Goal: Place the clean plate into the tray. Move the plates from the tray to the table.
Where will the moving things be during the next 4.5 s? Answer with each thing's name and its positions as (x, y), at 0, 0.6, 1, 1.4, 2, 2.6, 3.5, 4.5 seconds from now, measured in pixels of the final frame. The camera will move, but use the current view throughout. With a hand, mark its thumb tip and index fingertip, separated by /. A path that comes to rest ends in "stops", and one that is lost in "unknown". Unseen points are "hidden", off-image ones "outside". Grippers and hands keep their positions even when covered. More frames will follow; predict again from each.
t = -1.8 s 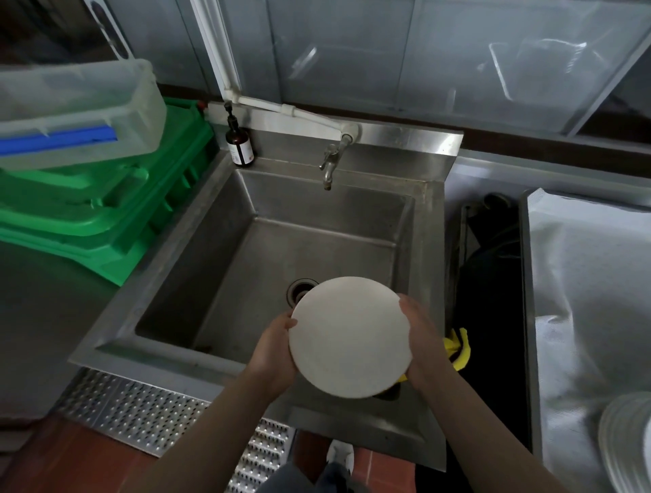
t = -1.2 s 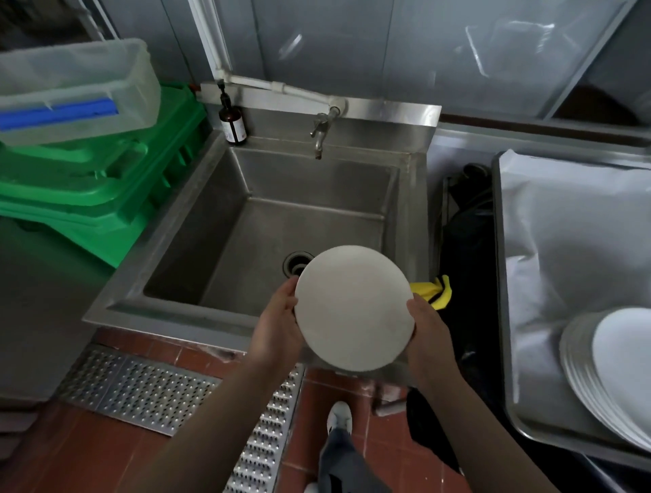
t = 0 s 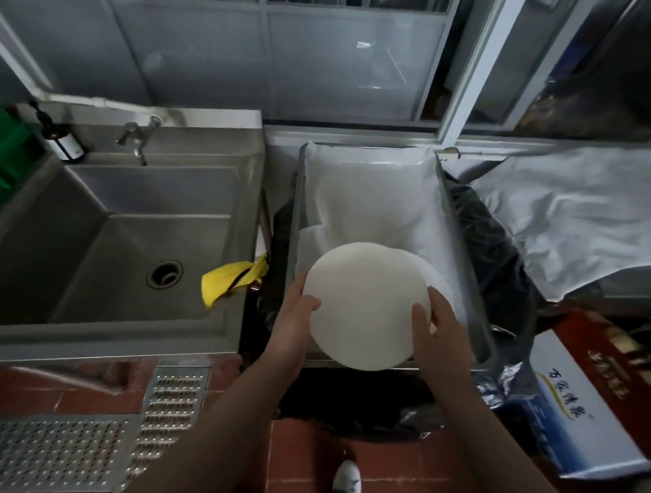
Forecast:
white round plate: (366, 306) (401, 302) (399, 299) (398, 300) (402, 300) (402, 299) (414, 284) (408, 298)
stack of white plates: (432, 285) hidden hidden hidden (384, 312) (383, 311) (392, 299) (386, 306)
left hand: (319, 304)/(329, 278) (365, 299)/(354, 274) (365, 298)/(343, 273) (362, 299)/(357, 280) (379, 296)/(356, 279) (373, 296)/(356, 280) (393, 290)/(354, 256) (389, 314)/(372, 275)
right hand: (417, 303)/(427, 286) (447, 310)/(455, 283) (445, 309)/(456, 279) (441, 296)/(443, 293) (435, 294)/(442, 291) (437, 292)/(445, 288) (448, 284)/(465, 269) (428, 307)/(439, 282)

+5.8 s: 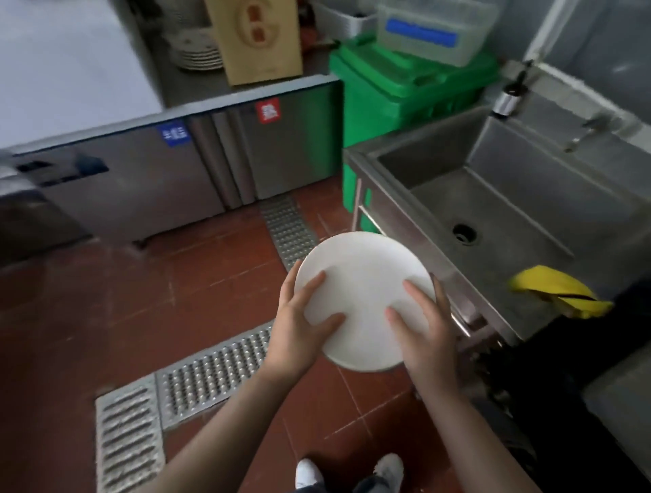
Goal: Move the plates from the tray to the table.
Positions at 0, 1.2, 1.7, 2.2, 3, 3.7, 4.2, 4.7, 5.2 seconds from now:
white round plate: (364, 300) outside outside outside hidden hidden hidden hidden hidden
stack of white plates: (364, 303) outside outside outside hidden hidden hidden hidden hidden
left hand: (341, 319)/(330, 276) outside outside outside unknown
right hand: (386, 309)/(399, 284) outside outside outside unknown

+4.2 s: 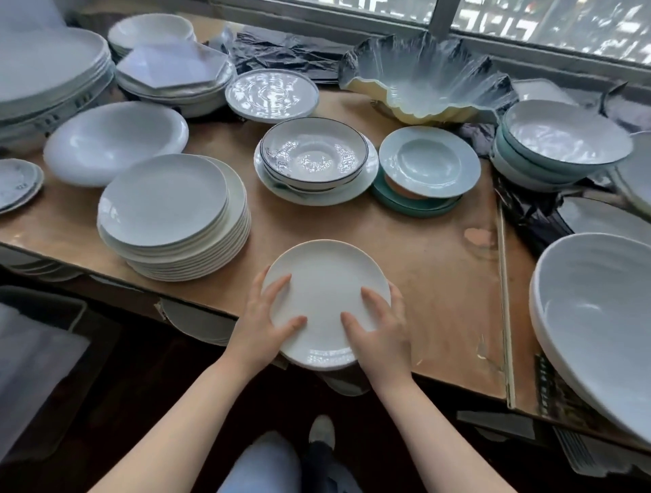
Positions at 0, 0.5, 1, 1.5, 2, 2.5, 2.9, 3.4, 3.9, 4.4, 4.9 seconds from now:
white round plate: (327, 303) (313, 263) (310, 257) (310, 257) (307, 258) (307, 258) (307, 258) (307, 258) hidden hidden hidden
stack of white plates: (327, 305) (313, 265) (310, 260) (310, 260) (307, 261) (307, 261) (307, 261) (307, 261) hidden hidden hidden
left hand: (305, 319)/(293, 276) (291, 278)/(285, 241) (289, 273)/(279, 235) (289, 272)/(274, 226) (288, 266)/(266, 224) (315, 275)/(311, 238) (371, 306)/(375, 267) (422, 444)/(450, 386) outside unknown
right hand: (346, 314)/(362, 288) (328, 272)/(343, 254) (323, 267)/(338, 250) (324, 269)/(339, 252) (332, 271)/(345, 251) (373, 292)/(388, 259) (420, 337)/(448, 304) outside outside unknown

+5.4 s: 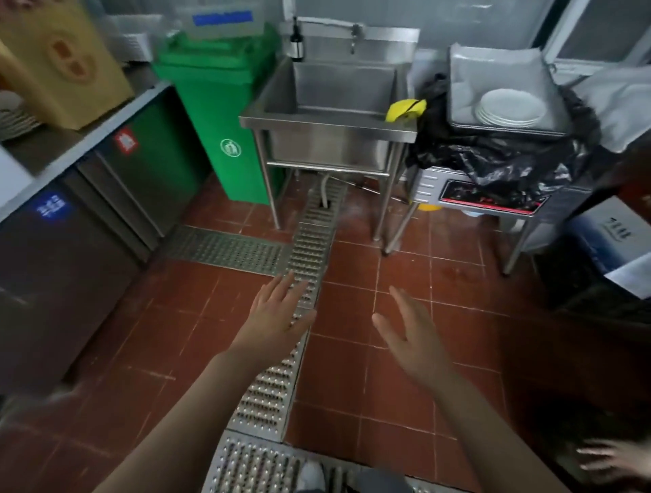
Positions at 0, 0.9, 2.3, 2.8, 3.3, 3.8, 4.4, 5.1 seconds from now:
left hand: (312, 309)/(306, 275) (465, 169)/(450, 162) (489, 96)/(483, 90) (491, 101)/(481, 97) (492, 103)/(477, 100) (505, 107)/(492, 95) (505, 108)/(496, 98) (506, 106)/(497, 94)
right hand: (376, 316)/(391, 284) (520, 176)/(526, 168) (531, 107)/(544, 103) (539, 105)/(547, 102) (535, 96)/(538, 105) (524, 111)/(538, 97) (523, 111)/(533, 100) (529, 100)/(534, 97)

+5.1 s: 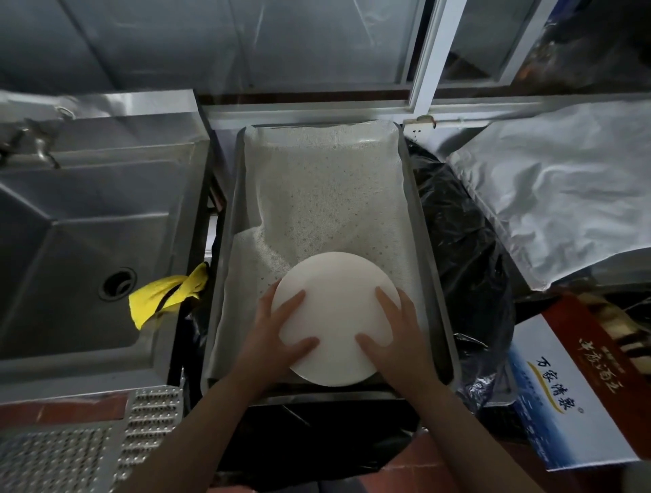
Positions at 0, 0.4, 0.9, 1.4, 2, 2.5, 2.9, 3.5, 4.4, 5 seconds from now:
stack of white plates: (336, 319) (315, 319) (220, 345) outside outside hidden hidden hidden hidden hidden
left hand: (318, 342)/(305, 293) (298, 346)/(279, 295) (201, 389)/(172, 332) outside unknown
right hand: (358, 335)/(378, 288) (341, 334)/(357, 281) (254, 354)/(260, 290) outside/(44, 423) outside unknown

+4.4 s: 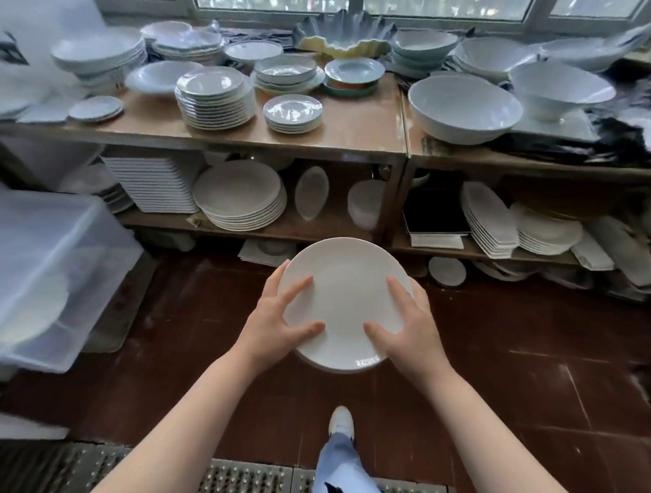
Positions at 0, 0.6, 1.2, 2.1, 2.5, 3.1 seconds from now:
stack of white plates: (345, 304) (353, 197) (344, 138) (364, 109) stops
left hand: (323, 329)/(316, 279) (339, 213)/(330, 180) (331, 144)/(328, 126) (352, 121)/(348, 100) (353, 112)/(348, 101) (353, 115)/(349, 106)
right hand: (366, 322)/(388, 275) (370, 207)/(384, 177) (357, 146)/(371, 125) (374, 114)/(384, 97) (373, 116)/(382, 99) (373, 119)/(382, 103)

